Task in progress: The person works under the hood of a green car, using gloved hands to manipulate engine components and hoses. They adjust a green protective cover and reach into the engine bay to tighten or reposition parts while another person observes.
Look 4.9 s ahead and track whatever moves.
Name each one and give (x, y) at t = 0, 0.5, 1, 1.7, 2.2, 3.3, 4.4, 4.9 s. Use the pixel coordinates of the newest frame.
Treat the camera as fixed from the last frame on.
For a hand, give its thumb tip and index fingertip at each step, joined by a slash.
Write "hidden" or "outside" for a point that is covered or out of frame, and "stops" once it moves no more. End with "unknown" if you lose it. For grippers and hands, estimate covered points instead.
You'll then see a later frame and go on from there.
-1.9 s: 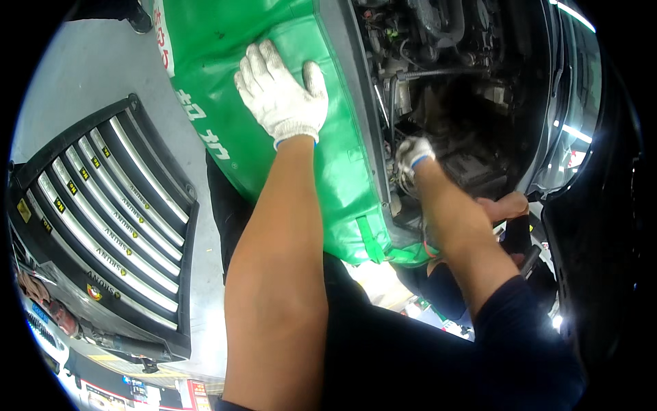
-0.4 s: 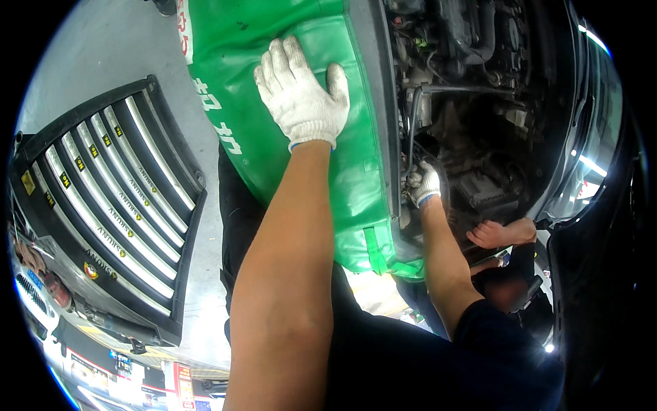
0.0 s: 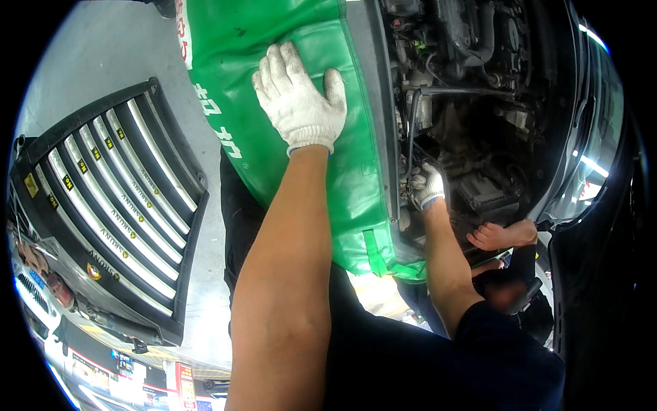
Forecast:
ratchet wrench with dark handle: (419, 164) (428, 158) (418, 153) (402, 154) (401, 151) (416, 128) (413, 162) (413, 162)
left hand: (330, 71)/(290, 45) (328, 71)/(288, 46) (324, 71)/(290, 46) (305, 76)/(271, 49) (298, 74)/(265, 50) (308, 48)/(254, 38) (316, 72)/(273, 49) (317, 67)/(273, 43)
right hand: (423, 163)/(420, 167) (431, 153)/(429, 161) (409, 157)/(414, 163) (396, 156)/(390, 160) (392, 157)/(387, 162) (401, 141)/(394, 148) (414, 166)/(415, 182) (502, 244)/(481, 258)

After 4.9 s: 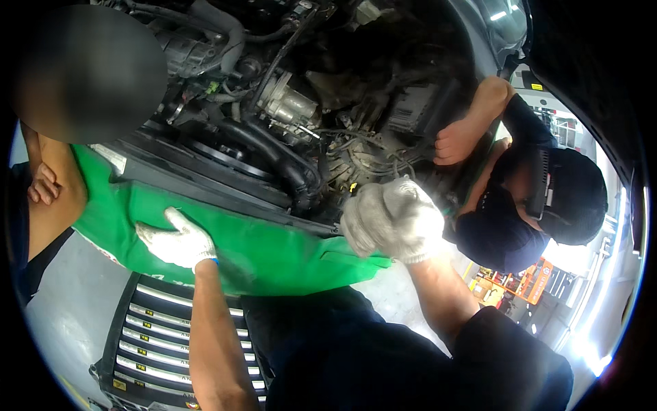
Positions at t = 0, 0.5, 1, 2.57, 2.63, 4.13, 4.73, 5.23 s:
ratchet wrench with dark handle: (323, 157) (320, 152) (329, 138) (322, 147) (323, 148) (362, 222) outside outside
left hand: (165, 207)/(136, 223) (167, 208)/(138, 223) (169, 207)/(139, 222) (170, 211)/(139, 224) (171, 211)/(140, 222) (185, 186)/(150, 202) (204, 407)/(206, 405) (201, 409)/outside
right hand: (398, 201)/(397, 230) (319, 150)/(321, 162) (331, 134)/(332, 148) (324, 143)/(326, 146) (323, 147)/(323, 151) (365, 252)/(363, 227) outside (289, 330)/(290, 313)

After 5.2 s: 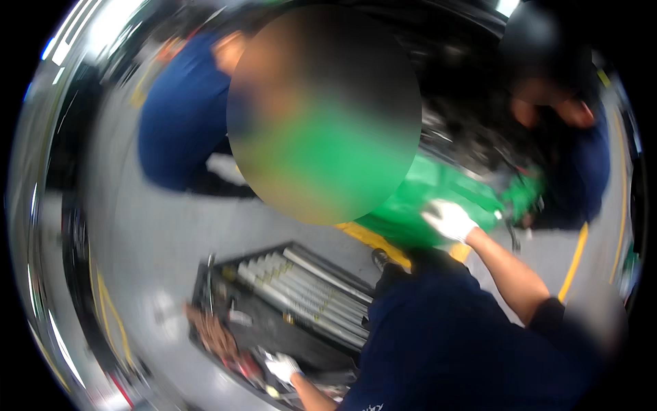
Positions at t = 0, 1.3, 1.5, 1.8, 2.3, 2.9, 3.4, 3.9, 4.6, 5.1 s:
left hand: (275, 354)/(265, 357) (445, 126)/(450, 122) (450, 137)/(451, 134) (444, 142)/(447, 139) (444, 143)/(448, 139) (444, 142)/(448, 139) (444, 142)/(449, 138) (444, 143)/(449, 140) (440, 139)/(445, 137) (444, 146)/(449, 142)
right hand: (426, 217)/(428, 214) (442, 159)/(441, 160) (437, 163)/(439, 163) (438, 160)/(441, 165) (441, 157)/(438, 159) (440, 162)/(438, 165) (443, 157)/(439, 159) (446, 155)/(442, 152) (441, 151)/(437, 148) (444, 157)/(439, 154)

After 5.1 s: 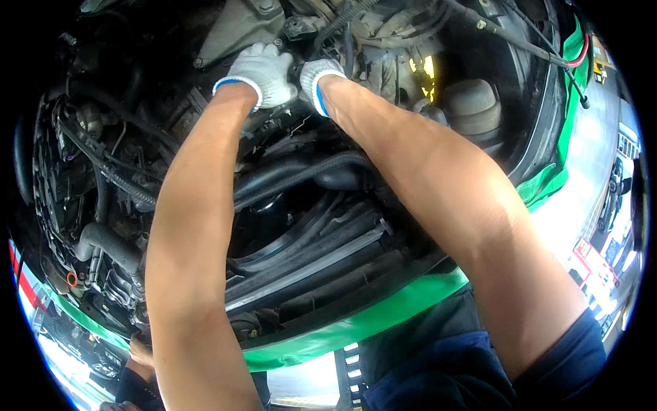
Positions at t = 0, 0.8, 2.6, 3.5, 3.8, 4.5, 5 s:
left hand: (288, 89)/(283, 65) (293, 78)/(289, 75) (312, 67)/(311, 57) (305, 56)/(303, 52) (304, 57)/(298, 51) (306, 60)/(302, 57) (304, 63)/(299, 55)
right hand: (303, 75)/(293, 79) (303, 70)/(300, 74) (241, 63)/(275, 63) (237, 64)/(273, 67) (239, 65)/(273, 67) (234, 64)/(268, 73) (233, 67)/(265, 73)

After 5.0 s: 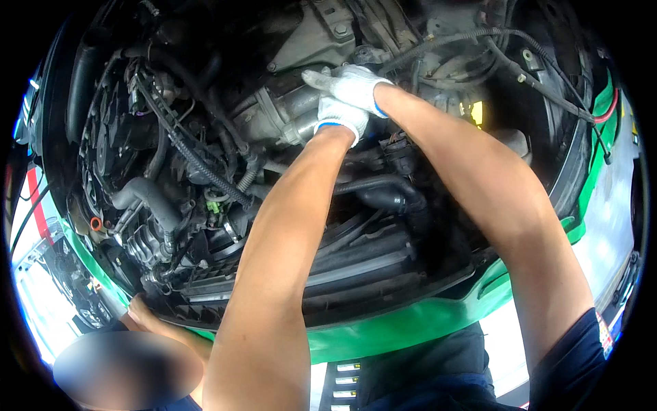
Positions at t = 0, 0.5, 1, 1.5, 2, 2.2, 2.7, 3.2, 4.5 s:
left hand: (368, 88)/(364, 80) (368, 93)/(360, 86) (362, 94)/(358, 88) (365, 94)/(362, 87) (368, 97)/(361, 89) (360, 97)/(356, 94) (362, 92)/(359, 90) stops

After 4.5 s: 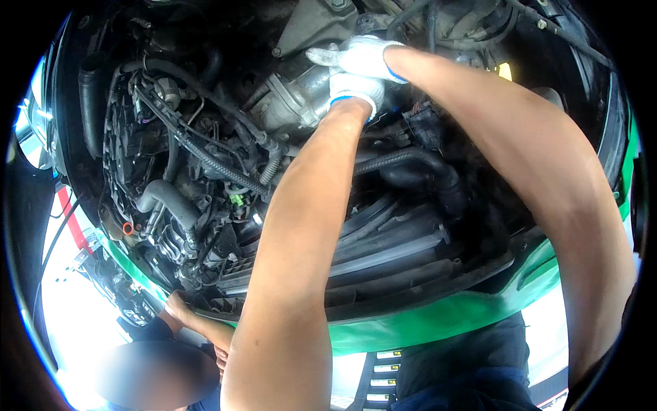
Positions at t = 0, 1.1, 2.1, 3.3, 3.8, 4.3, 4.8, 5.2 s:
left hand: (377, 67)/(374, 60) (376, 57)/(352, 44) (371, 63)/(343, 46) (385, 70)/(377, 69) stops
right hand: (310, 60)/(345, 62) (326, 56)/(347, 61) (317, 62)/(355, 51) (315, 64)/(343, 64) (314, 64)/(347, 63) (310, 67)/(346, 62) (311, 65)/(345, 63) (314, 63)/(348, 67)

